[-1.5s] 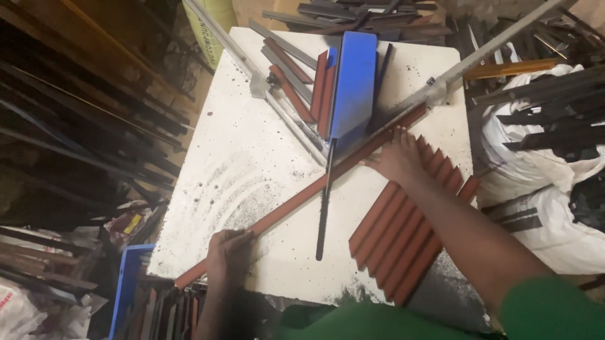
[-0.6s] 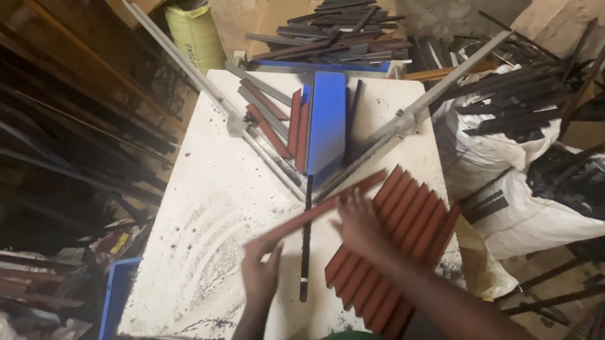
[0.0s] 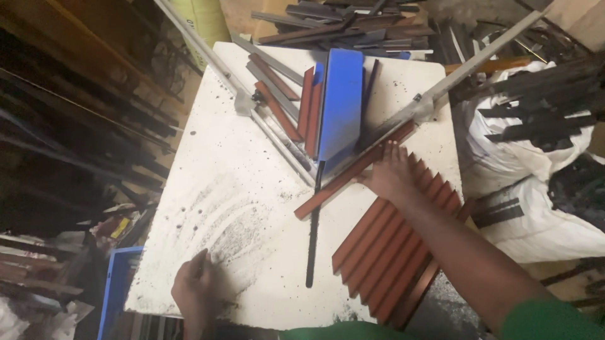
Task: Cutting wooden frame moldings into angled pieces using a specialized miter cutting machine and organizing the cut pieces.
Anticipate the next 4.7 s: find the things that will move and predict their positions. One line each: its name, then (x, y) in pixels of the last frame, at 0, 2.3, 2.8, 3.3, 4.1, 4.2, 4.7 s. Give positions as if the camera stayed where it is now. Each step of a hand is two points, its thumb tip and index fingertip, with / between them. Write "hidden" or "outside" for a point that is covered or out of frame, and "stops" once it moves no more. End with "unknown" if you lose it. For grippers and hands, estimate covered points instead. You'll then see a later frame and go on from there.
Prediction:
red-brown molding strip: (355, 169) (363, 215) (369, 212) (339, 193) (274, 163) (277, 162) (260, 139)
left hand: (208, 259)/(204, 254) (244, 253)/(241, 249) unknown
right hand: (353, 179)/(379, 160) (400, 179)/(390, 167) (402, 167)/(399, 160) (400, 185)/(398, 173) unknown

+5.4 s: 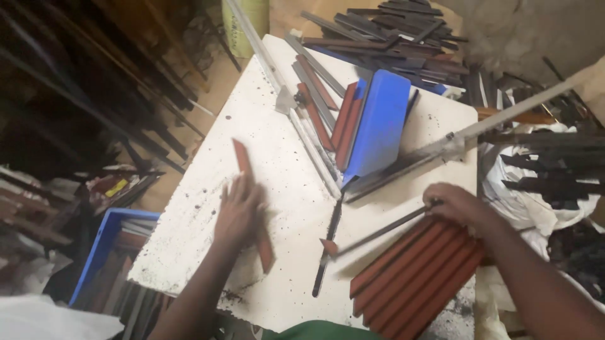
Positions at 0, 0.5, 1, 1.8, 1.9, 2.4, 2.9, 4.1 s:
red-brown molding strip: (252, 205) (224, 211) stops
red-brown molding strip: (383, 231) (318, 182) (310, 159) (286, 164) (280, 180) (231, 220) stops
red-brown molding strip: (395, 249) (395, 249) (395, 249) (388, 243) (389, 241) (331, 199) (306, 168) (252, 223)
left hand: (266, 207)/(259, 186) (323, 189)/(312, 169) (314, 186)/(304, 144) (306, 181)/(297, 153) (300, 195)/(291, 169) (298, 228)/(291, 204) (300, 171)/(301, 151) (272, 244)/(268, 214)
right hand: (427, 215)/(428, 208) (385, 256)/(380, 247) (463, 319)/(458, 308) (433, 206)/(419, 191) (434, 202)/(421, 194) (381, 238)/(381, 222) (464, 292)/(467, 279) (445, 235)/(445, 226)

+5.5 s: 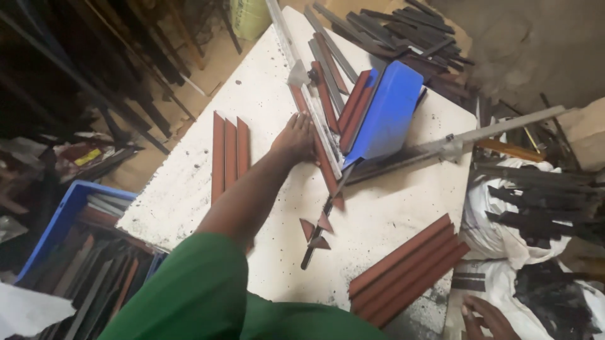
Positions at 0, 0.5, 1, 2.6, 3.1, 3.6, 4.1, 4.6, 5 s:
red-brown molding strip: (218, 175) (218, 175) (207, 209) (199, 206) stops
red-brown molding strip: (231, 181) (231, 181) (222, 215) (210, 213) stops
red-brown molding strip: (244, 181) (244, 181) (240, 212) (224, 240) stops
red-brown molding strip: (317, 146) (270, 171) (233, 199) stops
red-brown molding strip: (400, 252) (400, 252) (400, 252) (312, 171) (317, 157) (304, 152) (246, 200) stops
red-brown molding strip: (404, 265) (404, 265) (404, 265) (404, 265) (404, 265) (394, 292) (376, 227) (304, 175) (315, 156)
left hand: (319, 164)/(310, 120) (300, 173)/(293, 149) (254, 194)/(241, 167) (303, 175)/(309, 152) (319, 181)/(311, 138) (315, 179)/(309, 139) (277, 217)/(272, 201) (307, 181)/(305, 160) (316, 183)/(312, 140)

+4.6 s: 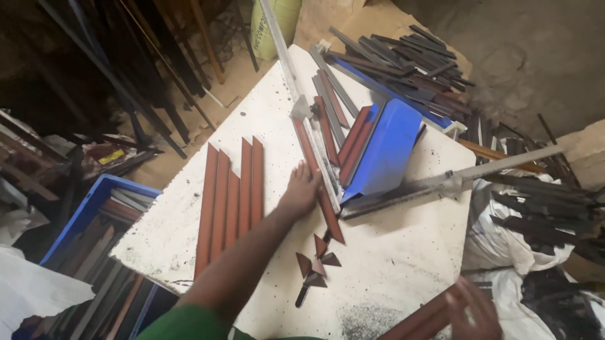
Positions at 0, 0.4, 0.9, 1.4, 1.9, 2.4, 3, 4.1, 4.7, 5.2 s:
red-brown molding strip: (318, 179) (329, 160) (324, 159) (277, 202) (258, 201) stops
red-brown molding strip: (421, 316) (421, 316) (421, 316) (403, 298) (329, 200) (325, 170) (321, 157) (266, 198) stops
red-brown molding strip: (437, 324) (437, 324) (437, 324) (437, 324) (437, 324) (437, 324) (437, 324) (320, 182) (320, 172) (320, 163)
left hand: (320, 187)/(319, 167) (329, 190)/(327, 147) (330, 183)/(324, 143) (282, 224)/(282, 192) (329, 212)/(321, 187) (320, 181)/(324, 152) (327, 181)/(322, 141) (321, 187)/(318, 166) (322, 192)/(318, 152) (323, 188)/(320, 149)
right hand: (449, 305)/(451, 289) (458, 321)/(462, 308) (456, 326)/(465, 308) (451, 286)/(444, 270) (382, 252)/(389, 234) (460, 303)/(468, 292) (468, 318)/(467, 293) (417, 286)/(426, 270) (462, 330)/(472, 316) (463, 332)/(468, 322)

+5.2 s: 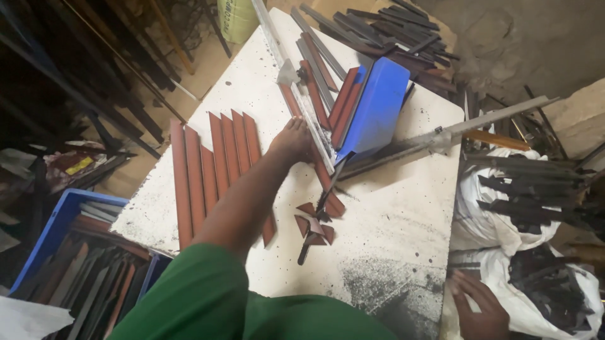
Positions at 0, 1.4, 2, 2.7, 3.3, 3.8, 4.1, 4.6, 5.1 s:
red-brown molding strip: (181, 184) (212, 199) (176, 280) hidden hidden hidden hidden hidden outside
red-brown molding strip: (211, 212) hidden (217, 283) hidden hidden hidden hidden hidden hidden
red-brown molding strip: (220, 176) hidden (219, 234) hidden hidden hidden hidden hidden hidden
red-brown molding strip: (233, 178) hidden (231, 233) hidden hidden hidden hidden hidden hidden
red-brown molding strip: (245, 175) hidden (239, 229) hidden hidden hidden hidden hidden hidden
red-brown molding strip: (258, 178) hidden (254, 196) hidden hidden hidden hidden hidden hidden
red-brown molding strip: (307, 142) (264, 159) (254, 175) hidden hidden hidden hidden hidden hidden
left hand: (312, 167)/(305, 129) (199, 198)/(190, 181) (218, 192)/(195, 198) (202, 255)/(199, 231) (164, 316)/(202, 273) outside/(263, 305) outside/(266, 299) (200, 320)/(216, 280) (97, 229)/(88, 230)
right hand: (454, 289)/(458, 279) (451, 251)/(467, 245) (237, 187)/(246, 183) (209, 311)/(209, 240) (189, 317)/(184, 281) (134, 253)/(143, 224) (162, 255)/(169, 238) (143, 208)/(147, 188) (222, 207)/(221, 191)

